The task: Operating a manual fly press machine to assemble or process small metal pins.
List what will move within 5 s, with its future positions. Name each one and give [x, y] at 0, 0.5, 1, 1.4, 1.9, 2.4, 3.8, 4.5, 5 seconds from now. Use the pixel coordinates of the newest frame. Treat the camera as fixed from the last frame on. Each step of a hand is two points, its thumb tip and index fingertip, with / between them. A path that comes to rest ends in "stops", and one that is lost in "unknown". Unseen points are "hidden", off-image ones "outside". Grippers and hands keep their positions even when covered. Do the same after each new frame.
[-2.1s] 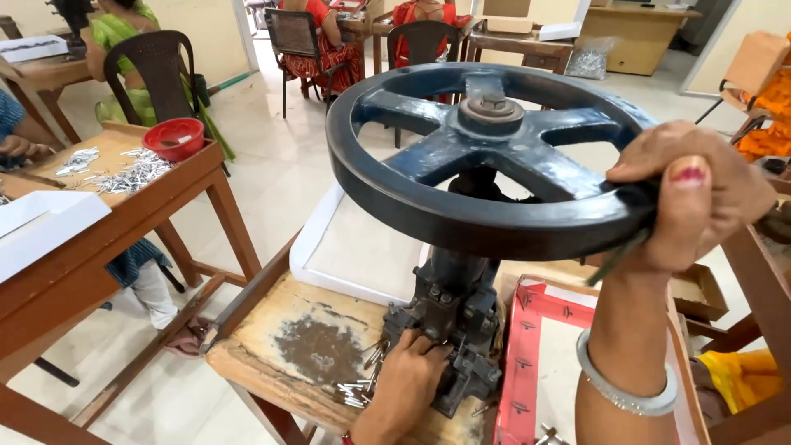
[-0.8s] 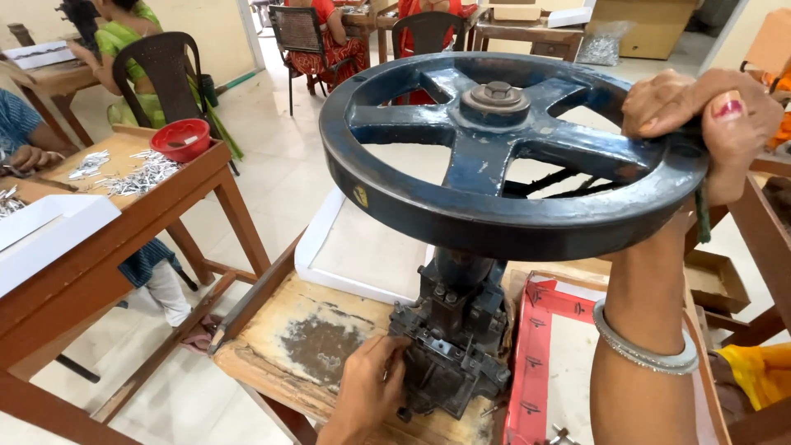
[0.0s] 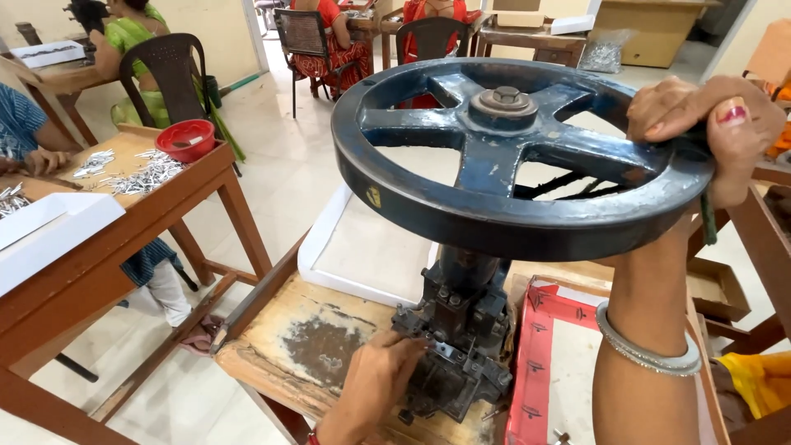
blue press flywheel: [502, 116] [496, 118] [503, 124] [487, 122] [500, 118] [495, 120] [483, 126] [504, 117] [490, 118]
left hand: [417, 354]/[420, 345] [441, 354]/[432, 351] [438, 355]/[439, 359] [454, 376]/[455, 367] [367, 351]/[367, 351] [369, 367]/[373, 366] [437, 362]/[435, 360] [367, 359]/[369, 352] [417, 363]/[421, 350]
right hand: [725, 109]/[668, 128] [717, 114]/[666, 129] [637, 187]/[603, 197] [686, 171]/[636, 179] [677, 194]/[638, 197] [731, 150]/[671, 152] [546, 203]/[544, 226] [723, 138]/[666, 161] [721, 113]/[656, 141]

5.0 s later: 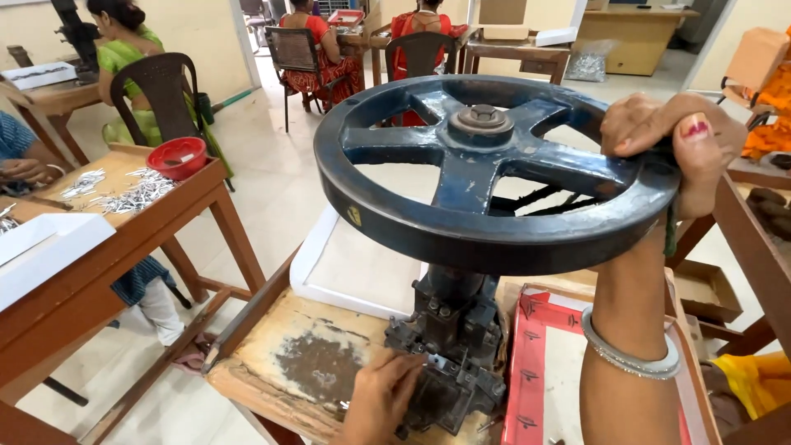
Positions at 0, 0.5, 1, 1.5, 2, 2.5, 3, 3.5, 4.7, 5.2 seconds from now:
blue press flywheel: [480, 132] [484, 134] [469, 143] [488, 132] [508, 129] [515, 127] [518, 127] [485, 127] [468, 137] [499, 131]
bunch of small metal pins: [352, 408] [352, 408] [352, 408] [352, 408] [352, 392] [325, 371] [334, 366] stops
left hand: [416, 372]/[420, 359] [432, 366]/[431, 369] [437, 373]/[434, 370] [452, 430]/[455, 423] [350, 385]/[349, 377] [399, 421]/[389, 364] [321, 354]/[326, 347] [344, 358]/[338, 351] [432, 368]/[430, 366] [444, 399]/[449, 389]
right hand: [693, 126]/[636, 152] [689, 132]/[641, 154] [548, 206]/[537, 222] [687, 144]/[637, 161] [657, 171]/[648, 161] [634, 175]/[645, 163] [652, 158]/[651, 170] [704, 128]/[649, 150] [537, 201]/[532, 225] unknown

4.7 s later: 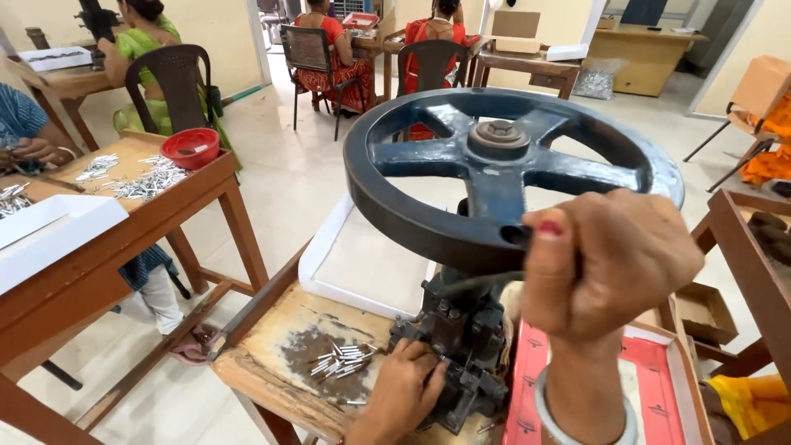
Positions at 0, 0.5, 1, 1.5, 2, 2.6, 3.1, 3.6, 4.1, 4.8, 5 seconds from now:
blue press flywheel: [498, 145] [513, 140] [518, 138] [492, 137] [491, 137] [493, 141] [499, 142] [505, 139] [499, 140] [486, 141] [484, 149]
left hand: [438, 369]/[436, 368] [448, 400]/[453, 391] [317, 363]/[320, 353] [331, 371]/[338, 339] [426, 370]/[428, 359] [429, 369]/[430, 372] [445, 389]/[448, 379] [322, 343]/[330, 338] [358, 365]/[370, 346] [424, 370]/[421, 375] [427, 375]/[426, 374]

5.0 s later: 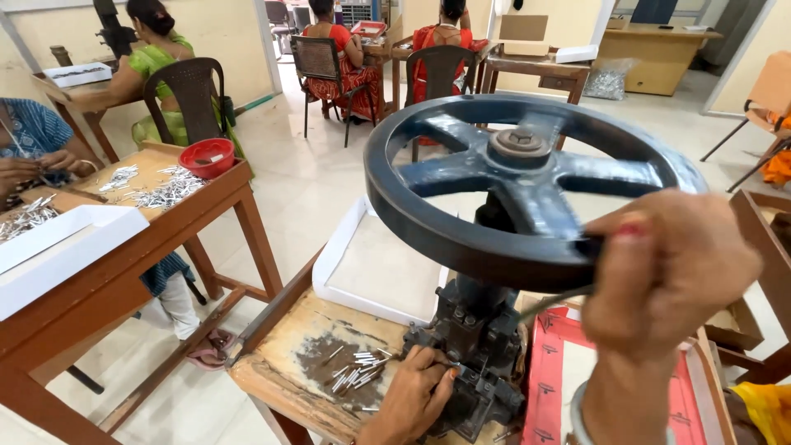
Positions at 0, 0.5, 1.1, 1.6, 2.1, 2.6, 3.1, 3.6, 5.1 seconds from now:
blue press flywheel: [519, 153] [527, 145] [531, 142] [507, 139] [510, 143] [505, 145] [515, 139] [528, 141] [513, 139]
left hand: [453, 375]/[452, 374] [492, 410]/[496, 404] [335, 347]/[338, 344] [442, 367]/[442, 357] [447, 368]/[446, 371] [457, 383]/[460, 375] [445, 378]/[448, 362] [494, 420]/[500, 414] [443, 367]/[444, 369]
right hand: [622, 218]/[601, 235] [708, 182]/[682, 194] [716, 186]/[682, 195] [714, 142]/[662, 170] [703, 170]/[655, 183] [697, 178]/[656, 184] [703, 153]/[664, 166] [661, 163]/[665, 168] [708, 149]/[661, 168]

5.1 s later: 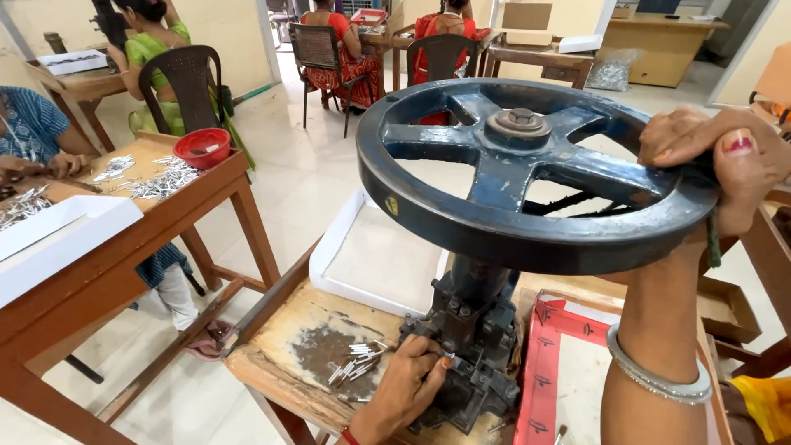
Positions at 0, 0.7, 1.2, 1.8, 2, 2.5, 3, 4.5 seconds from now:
left hand: [444, 365]/[445, 366] [471, 387]/[474, 379] [323, 372]/[325, 375] [441, 368]/[442, 360] [446, 363]/[437, 361] [443, 371]/[445, 371] [487, 414]/[490, 403] [437, 364]/[442, 367]
right hand: [723, 146]/[671, 165] [725, 158]/[681, 171] [729, 156]/[726, 172] [724, 137]/[674, 159] [726, 139]/[675, 168] [580, 218]/[579, 243] [717, 152]/[671, 178] [709, 161]/[666, 172]

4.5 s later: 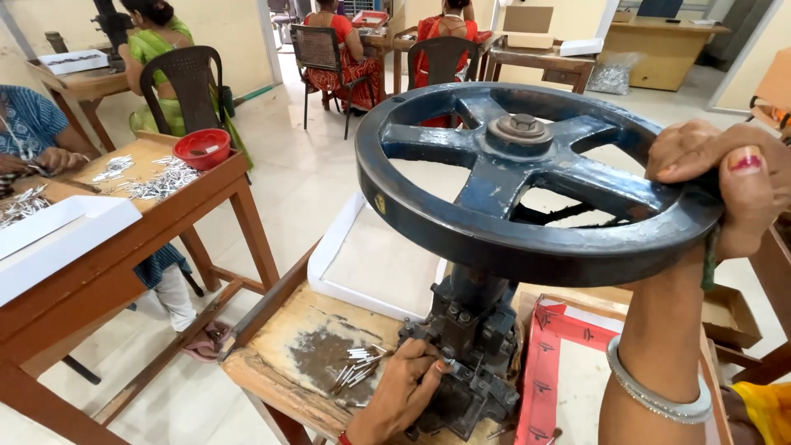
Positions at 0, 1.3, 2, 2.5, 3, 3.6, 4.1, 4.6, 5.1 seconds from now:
left hand: [440, 364]/[445, 367] [334, 366]/[338, 365] [447, 367]/[440, 366] [445, 384]/[451, 368] [435, 360]/[450, 365] [471, 396]/[475, 388] [349, 341]/[347, 346] [427, 369]/[431, 357] [440, 365]/[443, 367]
right hand: [713, 167]/[670, 177] [719, 167]/[679, 183] [714, 166]/[670, 175] [724, 165]/[683, 179] [720, 177]/[671, 190] [731, 169]/[679, 187] [735, 161]/[679, 188] [729, 139]/[680, 163] [716, 146]/[666, 171]

